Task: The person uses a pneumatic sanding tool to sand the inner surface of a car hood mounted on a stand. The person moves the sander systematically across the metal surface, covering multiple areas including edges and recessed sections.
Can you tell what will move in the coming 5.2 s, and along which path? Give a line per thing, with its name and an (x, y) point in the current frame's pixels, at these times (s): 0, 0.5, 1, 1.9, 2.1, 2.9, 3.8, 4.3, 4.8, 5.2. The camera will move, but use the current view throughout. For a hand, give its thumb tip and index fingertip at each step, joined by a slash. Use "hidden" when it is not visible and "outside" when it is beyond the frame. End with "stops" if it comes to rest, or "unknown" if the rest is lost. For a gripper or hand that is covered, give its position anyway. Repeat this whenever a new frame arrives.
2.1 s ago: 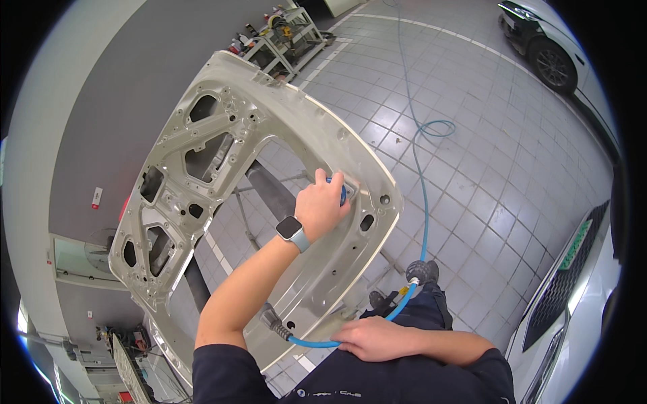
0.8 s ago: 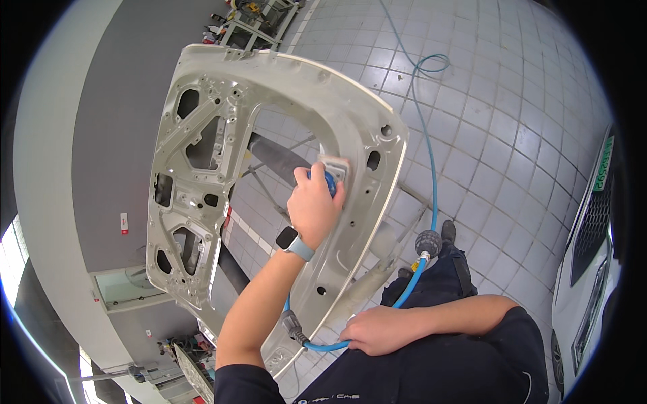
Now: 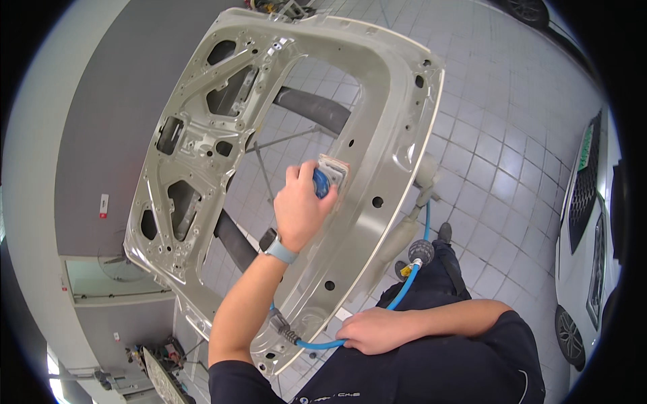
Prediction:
blue and grey pneumatic sander: (326, 179) (355, 149) (366, 129) (359, 151) (378, 115) (353, 58) (300, 48) (321, 55) (337, 65) (314, 57)
blue air hose: (337, 343) (373, 296) (415, 237) (411, 214) (435, 187) (469, 96) (414, 52) (437, 52) (438, 52) (435, 58)
left hand: (333, 189)/(315, 168) (358, 142)/(346, 133) (368, 121)/(354, 123) (369, 140)/(355, 138) (383, 106)/(367, 107) (352, 49)/(341, 61) (293, 39)/(290, 52) (313, 45)/(313, 59) (328, 56)/(327, 70) (306, 50)/(306, 62)
right hand: (350, 347)/(351, 342) (387, 299)/(379, 296) (430, 237)/(417, 238) (425, 209)/(410, 214) (446, 180)/(432, 187) (476, 91)/(464, 97) (421, 50)/(412, 54) (442, 46)/(434, 51) (442, 44)/(435, 50) (442, 55)/(429, 59)

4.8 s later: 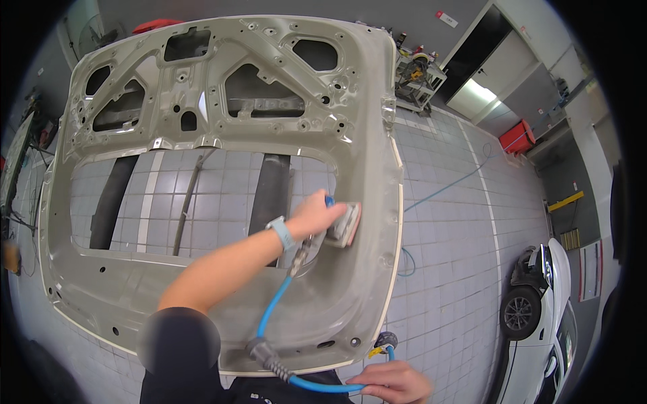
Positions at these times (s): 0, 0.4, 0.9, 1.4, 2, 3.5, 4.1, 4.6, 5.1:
blue and grey pneumatic sander: (337, 219) (343, 180) (328, 266) (314, 316) (321, 312) (278, 329) (164, 334) (301, 332) (359, 295)
blue air hose: (350, 388) (351, 375) (329, 400) outside outside outside (165, 402) (211, 403) outside
left hand: (344, 207)/(328, 206) (348, 168)/(334, 170) (335, 261)/(321, 248) (316, 328)/(310, 311) (315, 323)/(321, 309) (293, 338)/(291, 312) (170, 342)/(169, 320) (301, 342)/(305, 320) (352, 304)/(362, 291)
right hand: (361, 392)/(353, 383) (355, 382)/(348, 369) (343, 402)/(331, 394) outside outside outside outside/(172, 402) outside/(214, 403) outside

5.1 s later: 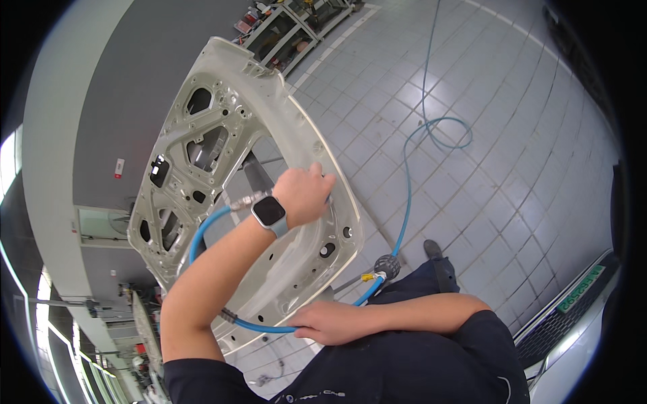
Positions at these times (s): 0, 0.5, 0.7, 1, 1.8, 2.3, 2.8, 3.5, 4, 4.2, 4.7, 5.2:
blue and grey pneumatic sander: (321, 193) (323, 236) (320, 220) (324, 247) (322, 251) (295, 270) (309, 260) (312, 263) (287, 283) (282, 288) (269, 296) (274, 296)
blue air hose: (288, 329) (281, 351) (279, 336) (267, 338) (234, 310) (203, 331) (243, 329) (269, 324) (243, 333) (248, 336) (243, 339) (243, 340)
left hand: (323, 204)/(320, 188) (322, 250)/(323, 235) (319, 233)/(321, 214) (322, 258)/(323, 242) (310, 259)/(323, 252) (289, 284)/(301, 280) (294, 273)/(306, 269) (310, 268)/(305, 255) (276, 293)/(286, 287) (270, 299)/(279, 292) (260, 305)/(271, 296) (266, 307)/(271, 297)
right hand: (297, 336)/(299, 332) (297, 354)/(301, 350) (292, 341)/(295, 337) (276, 345)/(277, 341) (237, 319)/(243, 316) (210, 340)/(215, 337) (249, 337)/(255, 328) (283, 322)/(295, 300) (250, 332)/(276, 304) (253, 334)/(279, 305) (246, 337)/(273, 306) (251, 340)/(270, 306)

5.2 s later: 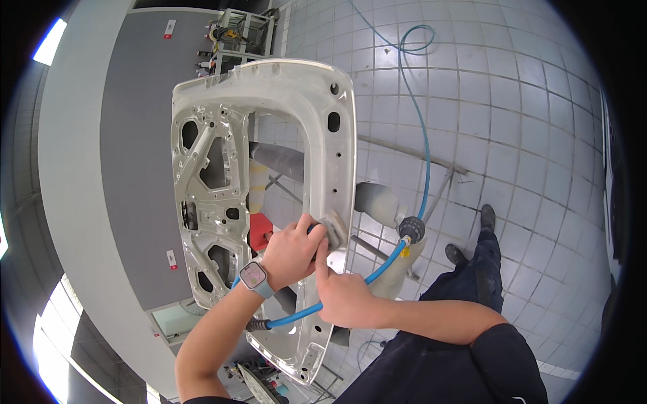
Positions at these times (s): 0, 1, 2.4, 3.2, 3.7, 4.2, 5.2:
blue and grey pneumatic sander: (325, 231) (330, 252) (330, 206) (329, 254) (351, 176) (349, 175) (348, 121)
blue air hose: (313, 309) (354, 309) (355, 255) (380, 340) (415, 305) (395, 261) (420, 143)
left hand: (323, 252)/(320, 232) (337, 254)/(326, 250) (339, 206)/(326, 201) (327, 253)/(326, 240) (347, 172)/(344, 172) (346, 173)/(343, 165) (356, 120)/(337, 123)
right hand: (326, 306)/(325, 244) (365, 300)/(336, 247) (360, 257)/(331, 196) (372, 346)/(360, 324) (408, 314)/(409, 294) (396, 278)/(392, 266) (426, 146)/(426, 151)

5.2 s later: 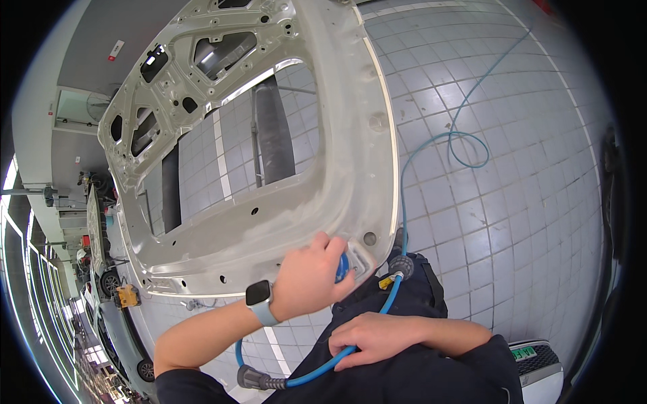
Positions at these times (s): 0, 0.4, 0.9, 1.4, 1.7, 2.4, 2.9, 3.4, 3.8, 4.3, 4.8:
blue and grey pneumatic sander: (346, 264) (359, 252) (372, 239) (359, 227) (375, 150) (365, 138) (350, 124) (362, 123) (350, 153) (227, 270) (212, 278)
blue air hose: (344, 353) (341, 349) (347, 350) (353, 351) (364, 341) (375, 329) (347, 320) (308, 322) (333, 334) (283, 358) (240, 360)
left hand: (349, 273)/(340, 250) (360, 264)/(349, 241) (371, 252)/(359, 229) (367, 237)/(353, 213) (380, 139)/(360, 130) (370, 126)/(349, 121) (354, 143)/(348, 117) (356, 136)/(356, 110) (356, 170)/(342, 141) (235, 274)/(217, 264) (221, 285)/(206, 272)
right hand: (340, 369)/(342, 355) (338, 365)/(339, 352) (345, 366)/(346, 353) (349, 368)/(351, 353) (358, 358)/(359, 345) (369, 348)/(367, 337) (342, 333)/(344, 322) (306, 338)/(309, 324) (328, 349)/(342, 337) (280, 369)/(293, 357) (237, 369)/(248, 360)

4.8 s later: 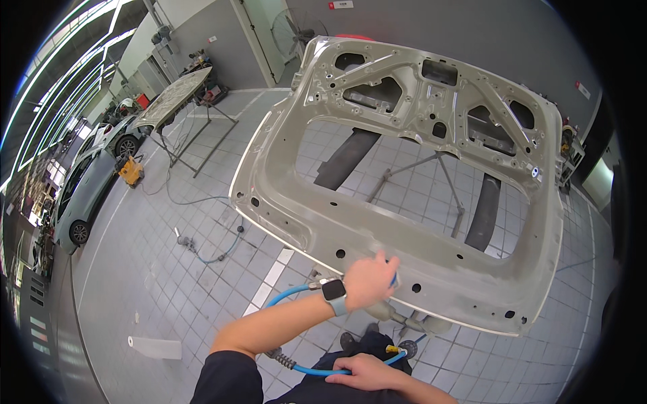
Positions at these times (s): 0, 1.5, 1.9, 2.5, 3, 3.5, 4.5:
blue and grey pneumatic sander: (388, 275) (320, 214) (347, 225) (314, 207) (304, 206) (272, 188) (343, 236)
blue air hose: (334, 373) (234, 246) (238, 240) (236, 243) (216, 214) (211, 203) (231, 223)
left hand: (390, 288)/(389, 266) (310, 220)/(323, 207) (338, 230)/(352, 217) (307, 213)/(319, 199) (298, 211)/(310, 197) (265, 190)/(280, 183) (344, 238)/(360, 228)
right hand: (328, 381)/(338, 376) (231, 251)/(239, 257) (234, 248)/(243, 254) (234, 248)/(243, 254) (214, 219)/(221, 227) (207, 207)/(215, 214) (224, 224)/(231, 230)

